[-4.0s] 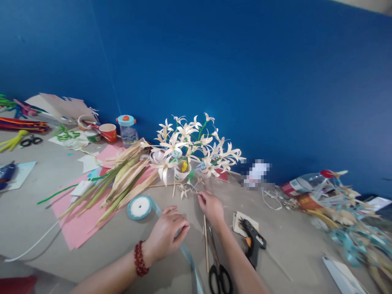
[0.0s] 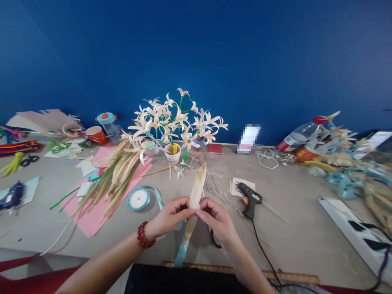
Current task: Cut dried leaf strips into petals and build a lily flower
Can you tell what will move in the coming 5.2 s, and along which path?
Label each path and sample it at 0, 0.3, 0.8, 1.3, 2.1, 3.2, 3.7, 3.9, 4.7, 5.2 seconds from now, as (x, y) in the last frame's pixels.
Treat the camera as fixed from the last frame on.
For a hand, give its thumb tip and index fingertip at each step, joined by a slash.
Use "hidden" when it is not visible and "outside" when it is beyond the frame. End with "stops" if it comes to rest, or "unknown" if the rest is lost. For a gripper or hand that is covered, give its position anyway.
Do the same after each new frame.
wide dried corn husk leaf: (195, 200) (196, 204) (195, 201) (195, 201) (194, 201) (194, 208) (128, 194) (123, 185) hidden hidden
narrow dried leaf strip: hidden hidden hidden hidden hidden (206, 208) (240, 201) (229, 204) (189, 205) (188, 241)
left hand: (194, 208)/(194, 214) (198, 210)/(196, 214) (197, 205)/(192, 212) (196, 209)/(190, 213) (196, 211)/(193, 216) (195, 228)/(192, 234) (131, 196)/(124, 203) (134, 182)/(126, 186) (196, 209)/(192, 215) (202, 235)/(196, 235)
right hand: (198, 209)/(201, 215) (200, 207)/(201, 213) (198, 207)/(200, 214) (198, 209)/(203, 215) (196, 211)/(202, 217) (206, 205)/(207, 211) (242, 200)/(244, 205) (229, 201)/(230, 206) (196, 218)/(198, 216) (204, 237)/(205, 235)

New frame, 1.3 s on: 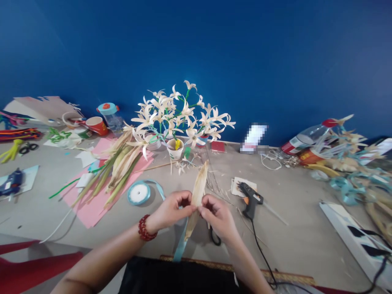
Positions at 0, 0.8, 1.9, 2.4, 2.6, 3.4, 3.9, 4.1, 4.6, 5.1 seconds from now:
black-handled scissors: (213, 232) (213, 232) (213, 232) (213, 232) (213, 232) (213, 232) (213, 232) (221, 223) (231, 226) (238, 228)
wide dried corn husk leaf: (197, 198) (196, 199) (196, 206) (129, 187) (124, 179) hidden hidden hidden hidden hidden
narrow dried leaf strip: hidden hidden (207, 206) (243, 201) (231, 203) (190, 202) (188, 238) (188, 230) (191, 217) (205, 211)
left hand: (198, 207)/(191, 210) (197, 209)/(194, 213) (197, 227)/(193, 232) (132, 190)/(124, 196) (135, 176)/(126, 179) (198, 207)/(193, 212) (203, 233)/(196, 232) (204, 222)/(199, 222) (205, 206)/(203, 208) (224, 198)/(218, 201)
right hand: (200, 206)/(204, 213) (197, 209)/(203, 214) (208, 203)/(208, 208) (245, 200)/(246, 204) (232, 201)/(232, 205) (197, 216)/(200, 213) (205, 235)/(205, 232) (215, 232)/(218, 228) (232, 232)/(234, 235) (226, 232)/(224, 235)

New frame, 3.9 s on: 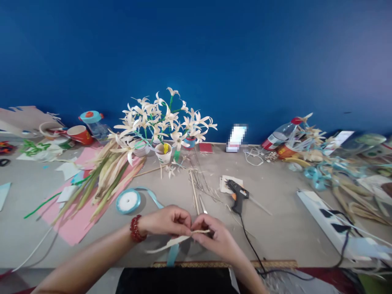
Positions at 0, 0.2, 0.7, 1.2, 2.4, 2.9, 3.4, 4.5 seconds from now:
black-handled scissors: (205, 212) (207, 220) (219, 222) (217, 220) (222, 218) (224, 219) (233, 205) (216, 218)
narrow dried leaf strip: (179, 239) (179, 231) (181, 219) (194, 211) (207, 198) (207, 200) (210, 211) (179, 201)
left hand: (193, 232)/(187, 233) (194, 221)/(190, 222) (194, 206)/(192, 208) (211, 196)/(206, 199) (215, 197)/(215, 198) (215, 199)/(214, 200) (213, 215)/(217, 213) (175, 185)/(173, 186)
right hand: (195, 234)/(196, 231) (206, 230)/(209, 226) (222, 229)/(224, 231) (214, 228)/(214, 231) (218, 223)/(223, 229) (219, 224)/(225, 235) (214, 212)/(220, 210) (226, 227)/(229, 227)

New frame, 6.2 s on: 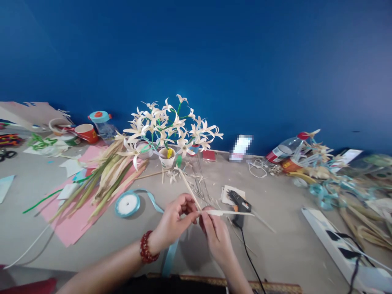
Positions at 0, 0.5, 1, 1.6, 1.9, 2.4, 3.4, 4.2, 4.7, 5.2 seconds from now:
narrow dried leaf strip: (222, 212) (221, 210) (204, 209) (215, 212) (200, 221) (209, 217) (214, 217) (201, 225) (206, 211) (210, 216)
wooden stick: (195, 199) (194, 197) (195, 200) (199, 198) (195, 203) (195, 203) (252, 204) (200, 208) (269, 204) (193, 205)
left hand: (201, 211)/(198, 207) (200, 211)/(196, 219) (198, 217)/(194, 225) (199, 215)/(195, 221) (198, 219)/(194, 225) (198, 220)/(194, 226) (192, 217)/(188, 222) (196, 223)/(194, 227) (193, 216)/(190, 220) (197, 219)/(195, 224)
right hand: (204, 215)/(202, 225) (201, 212)/(197, 228) (201, 213)/(202, 234) (208, 217)/(206, 238) (201, 216)/(205, 239) (204, 221)/(206, 244) (239, 221)/(238, 248) (205, 221)/(210, 246) (256, 222)/(256, 247) (199, 222)/(197, 235)

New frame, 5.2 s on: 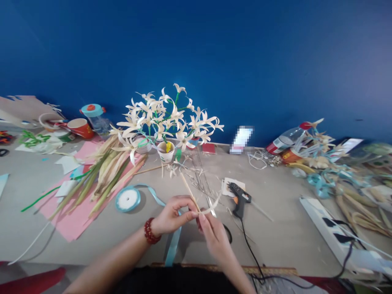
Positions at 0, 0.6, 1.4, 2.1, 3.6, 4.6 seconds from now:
black-handled scissors: (215, 217) (215, 217) (215, 217) (215, 217) (215, 217) (212, 228)
narrow dried leaf strip: (211, 209) (203, 218) (209, 207) (204, 219) (201, 194) (191, 195)
wooden stick: (194, 200) (204, 203) (192, 199) (207, 204) (210, 194) (213, 194)
left hand: (198, 213)/(196, 217) (197, 218)/(194, 221) (197, 212)/(193, 215) (195, 217)/(192, 219) (198, 207)/(195, 208) (193, 198)/(190, 198)
right hand: (200, 215)/(198, 227) (209, 216)/(214, 239) (199, 214)/(202, 232) (213, 218)/(220, 243) (212, 212)/(214, 213) (212, 239)/(211, 239)

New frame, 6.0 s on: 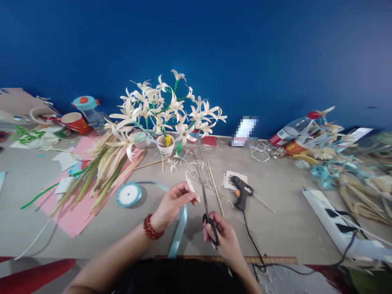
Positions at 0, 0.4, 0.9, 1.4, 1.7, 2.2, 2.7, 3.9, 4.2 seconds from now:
black-handled scissors: (208, 216) (222, 202) (224, 205) (202, 217) (199, 216) (197, 214) (201, 218) (220, 210) (234, 205)
narrow dried leaf strip: (192, 187) (194, 194) (205, 210) (198, 198) (196, 195) (195, 194) (196, 196) (203, 212) (204, 199)
left hand: (196, 193)/(193, 195) (199, 199)/(197, 200) (204, 210)/(203, 211) (197, 199)/(194, 202) (195, 197)/(193, 201) (194, 195)/(193, 200) (197, 197)/(194, 201) (202, 210)/(201, 214) (194, 198)/(196, 197)
right hand: (204, 221)/(208, 227) (204, 205)/(210, 202) (207, 210)/(213, 205) (199, 222)/(201, 224) (196, 222)/(199, 225) (194, 220)/(200, 225) (198, 221)/(206, 230) (204, 213)/(210, 207) (214, 206)/(220, 203)

